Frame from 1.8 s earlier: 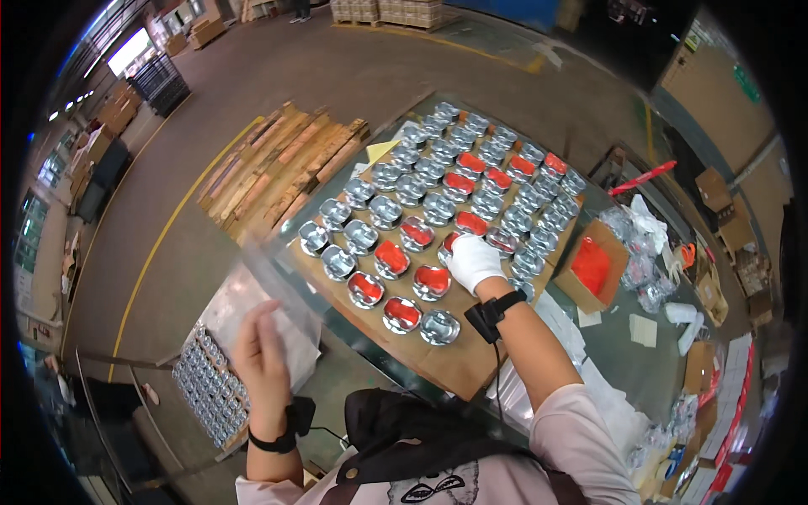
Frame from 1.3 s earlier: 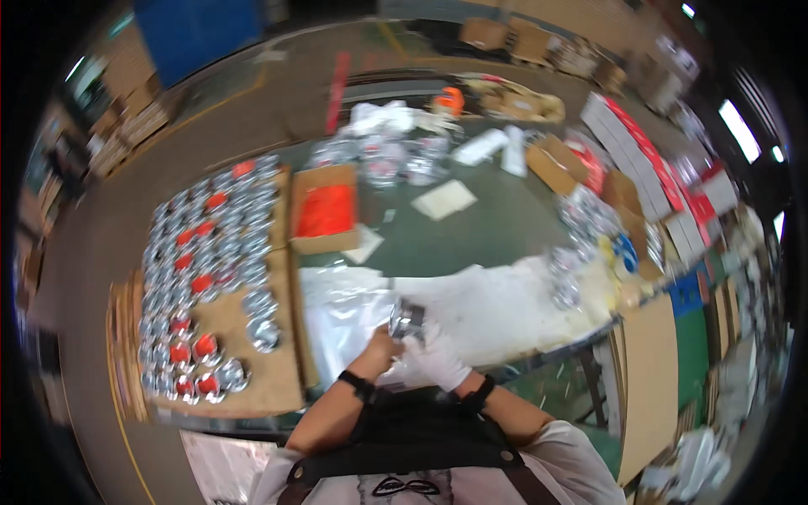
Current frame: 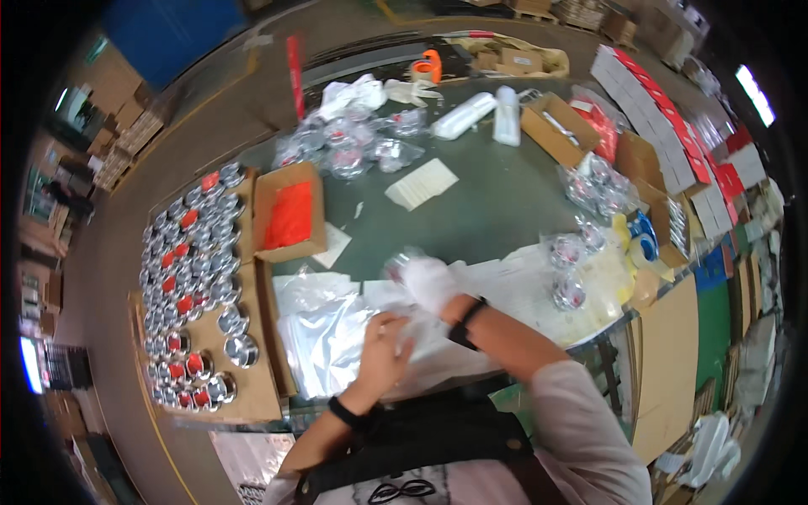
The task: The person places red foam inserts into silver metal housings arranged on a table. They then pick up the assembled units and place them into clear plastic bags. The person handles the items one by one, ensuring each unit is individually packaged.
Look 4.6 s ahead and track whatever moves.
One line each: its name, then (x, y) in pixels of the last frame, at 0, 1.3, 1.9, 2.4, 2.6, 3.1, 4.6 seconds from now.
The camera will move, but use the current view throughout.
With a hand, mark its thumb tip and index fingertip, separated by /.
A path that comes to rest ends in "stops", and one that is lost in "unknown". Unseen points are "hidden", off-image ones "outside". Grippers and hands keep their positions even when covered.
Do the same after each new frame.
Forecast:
bagged silver housing: (569, 294) (589, 240) (450, 237) (368, 166) (348, 162) (342, 158) hidden
bagged silver housing: (564, 251) (564, 251) (564, 251) (375, 213) (349, 195) (345, 190) hidden
silver metal housing with red insert: (187, 306) (187, 306) (187, 306) (187, 306) (187, 306) (187, 306) (332, 319)
clear plastic bag: hidden hidden hidden hidden hidden (345, 346) (349, 309)
left hand: (410, 340)/(407, 320) (414, 292)/(414, 285) (455, 255)/(435, 233) (385, 225)/(378, 206) (362, 209)/(355, 194) (354, 345)/(346, 350) (365, 324)/(369, 325)
right hand: (406, 280)/(405, 274) (578, 259)/(592, 242) (455, 266)/(459, 228) (372, 187)/(376, 154) (353, 184)/(359, 155) (418, 303)/(413, 305) (351, 351)/(352, 333)

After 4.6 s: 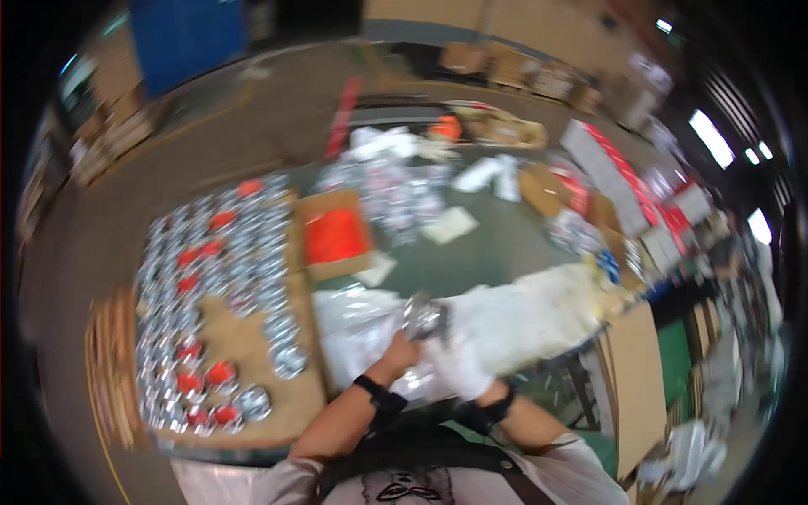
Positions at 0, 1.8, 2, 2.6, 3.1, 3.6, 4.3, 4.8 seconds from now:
silver metal housing with red insert: (424, 316) (422, 191) hidden hidden hidden hidden hidden hidden
clear plastic bag: (407, 322) (420, 189) hidden hidden hidden hidden hidden hidden
silver metal housing with red insert: (251, 295) (251, 295) (251, 295) (251, 295) (286, 264) (457, 350) (466, 349) (479, 321)
clear plastic bag: hidden (399, 350) (389, 353) (233, 395) (278, 347) (437, 329) (453, 325) (471, 331)
left hand: (422, 334)/(423, 337) (405, 349)/(395, 350) (396, 350)/(391, 350) (234, 435)/(232, 418) (313, 380)/(304, 357) (446, 334)/(442, 327) (469, 331)/(466, 323) (462, 341)/(465, 340)
right hand: (431, 347)/(435, 330) (404, 199)/(405, 198) (404, 261)/(407, 259) (264, 320)/(264, 319) (306, 262)/(300, 262) (464, 356)/(463, 346) (467, 357)/(467, 351) (488, 329)/(482, 323)

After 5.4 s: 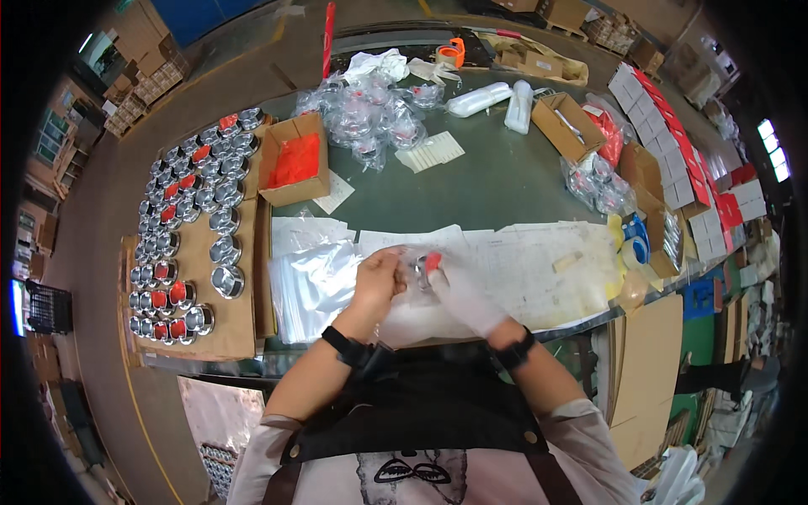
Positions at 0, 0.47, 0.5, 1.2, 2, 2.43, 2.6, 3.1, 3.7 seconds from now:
silver metal housing with red insert: (424, 269) (424, 278) (424, 279) (437, 283) (416, 262) (388, 90) (370, 94) hidden hidden
clear plastic bag: (417, 270) (422, 273) (422, 273) (435, 279) (414, 262) (386, 89) (370, 94) hidden hidden
clear plastic bag: hidden hidden hidden hidden hidden (331, 277) (334, 288) (312, 272) (100, 327)
left hand: (395, 256)/(405, 254) (404, 282)/(413, 270) (405, 282)/(415, 269) (422, 283)/(411, 288) (386, 300)/(395, 272) (357, 292)/(346, 298) (362, 290)/(354, 297) (309, 289)/(304, 291) (96, 357)/(99, 351)
right hand: (430, 278)/(435, 273) (433, 279)/(440, 283) (432, 281)/(439, 285) (443, 291)/(445, 275) (426, 263)/(427, 260) (382, 93)/(391, 90) (375, 95)/(383, 90) (353, 252)/(358, 251) (192, 294)/(199, 289)

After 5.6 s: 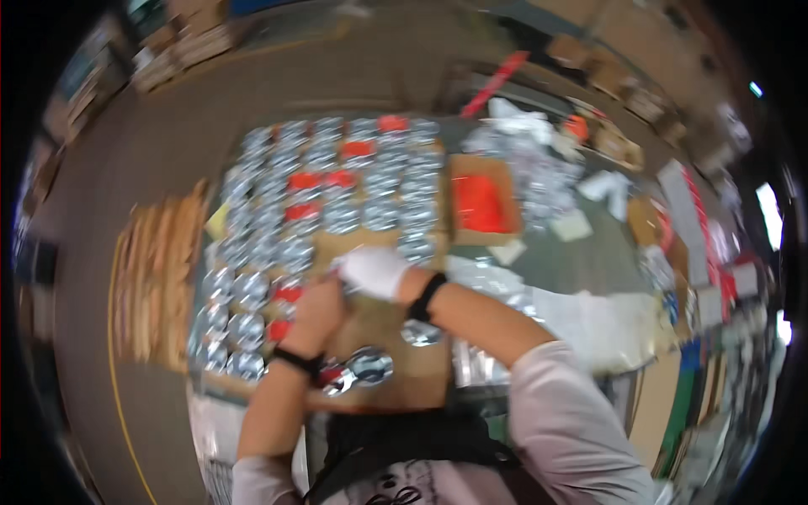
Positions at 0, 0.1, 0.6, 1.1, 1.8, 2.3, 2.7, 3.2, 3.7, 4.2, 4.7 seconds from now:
silver metal housing with red insert: (341, 275) (355, 273) (565, 197) hidden hidden hidden hidden hidden hidden hidden hidden
clear plastic bag: (338, 274) (351, 270) (564, 195) hidden hidden hidden hidden hidden hidden hidden hidden
silver metal housing: (370, 366) (370, 366) (370, 366) (370, 366) (356, 286) (356, 255) stops
silver metal housing with red insert: (333, 377) (333, 377) (333, 377) (333, 377) (333, 377) (373, 388) (392, 372) (369, 378) (384, 373) (455, 378) (557, 229)
clear plastic bag: hidden hidden (501, 330) (515, 330) (190, 410) (311, 350) (371, 343) (366, 371) (384, 369) (449, 378) (557, 229)
left hand: (347, 303)/(344, 286) (340, 280)/(336, 256) (503, 332)/(490, 335) (535, 341)/(516, 320) (192, 447)/(188, 433) (319, 383)/(317, 374) (376, 354)/(379, 350) (340, 353)/(355, 341) (378, 386)/(377, 369) (378, 370)/(371, 349) (502, 330)/(493, 331)
right hand: (356, 276)/(356, 275) (371, 278)/(371, 271) (561, 192)/(563, 191) (522, 328)/(525, 334) (355, 296)/(365, 278) (388, 388)/(394, 378) (392, 380)/(398, 365) (371, 399)/(366, 382) (403, 391)/(393, 377) (465, 378)/(451, 364) (551, 263)/(553, 255)

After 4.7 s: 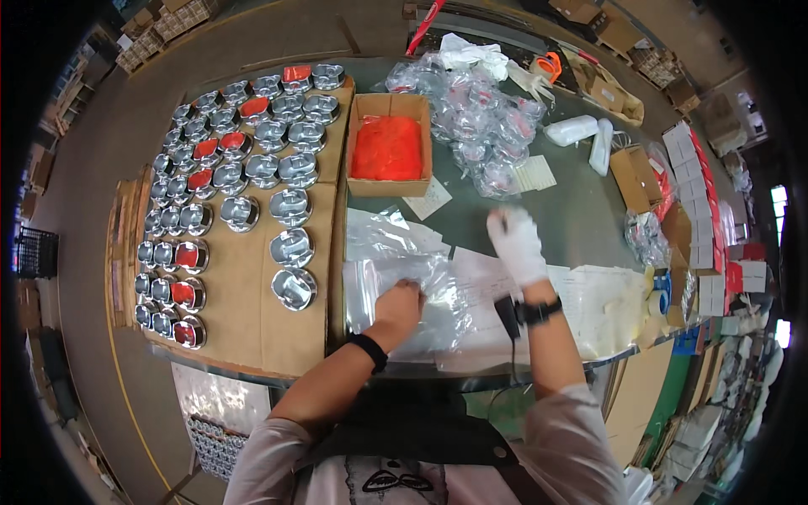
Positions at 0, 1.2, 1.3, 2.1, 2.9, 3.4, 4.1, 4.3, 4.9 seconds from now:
silver metal housing with red insert: (188, 332) (196, 302) (200, 315) (218, 326) (240, 324) (457, 218) hidden hidden hidden
clear plastic bag: (410, 293) (240, 309) (272, 312) (220, 318) (247, 319) (455, 213) hidden hidden hidden
clear plastic bag: hidden hidden hidden hidden hidden (387, 305) (405, 313) (285, 326) (148, 299)
left hand: (424, 298)/(416, 298) (255, 312)/(260, 306) (266, 295)/(276, 296) (226, 334)/(236, 327) (247, 347)/(240, 328) (305, 340)/(312, 337) (396, 303)/(398, 292) (281, 345)/(292, 333) (170, 323)/(174, 315)
right hand: (488, 221)/(496, 211) (198, 322)/(211, 302) (202, 330)/(214, 309) (235, 365)/(246, 325) (255, 332)/(251, 323) (452, 231)/(458, 225) (447, 312)/(447, 310) (303, 349)/(298, 341) (204, 304)/(209, 288)

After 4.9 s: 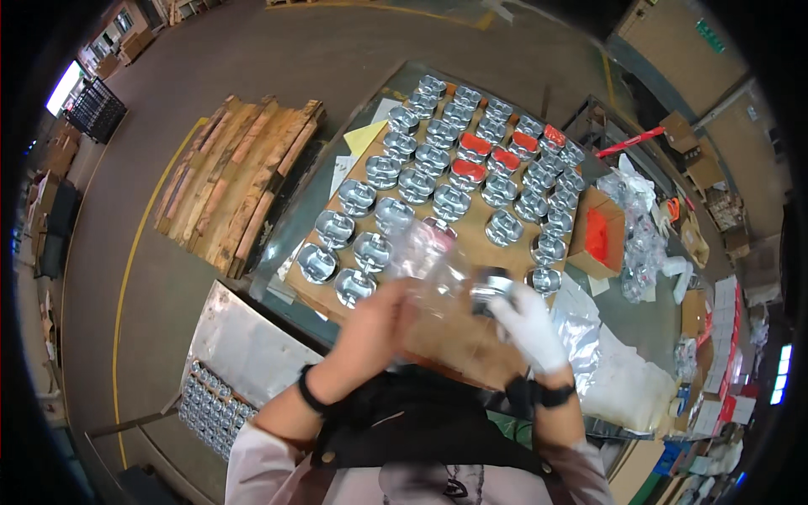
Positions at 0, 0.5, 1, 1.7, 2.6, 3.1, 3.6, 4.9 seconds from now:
silver metal housing with red insert: (491, 289) (464, 308) (484, 314) (499, 332) hidden hidden hidden hidden
clear plastic bag: (427, 265) (468, 303) (485, 307) (511, 330) hidden hidden hidden hidden
silver metal housing with red insert: (437, 235) (437, 235) (437, 235) (437, 235) (437, 235) (443, 232) (492, 284) (454, 296)
clear plastic bag: hidden hidden hidden (598, 344) (603, 351) (352, 263) (447, 285) (455, 291)
left hand: (410, 300)/(413, 292) (478, 341)/(488, 325) (460, 319)/(464, 312) (481, 327)/(479, 312) (595, 344)/(594, 335) (333, 298)/(345, 292) (462, 297)/(460, 296) (451, 314)/(444, 301)
right hand: (483, 301)/(483, 286) (453, 313)/(457, 310) (480, 326)/(487, 308) (512, 342)/(511, 332) (605, 355)/(601, 356) (438, 246)/(443, 244) (482, 300)/(485, 289) (472, 319)/(465, 304)

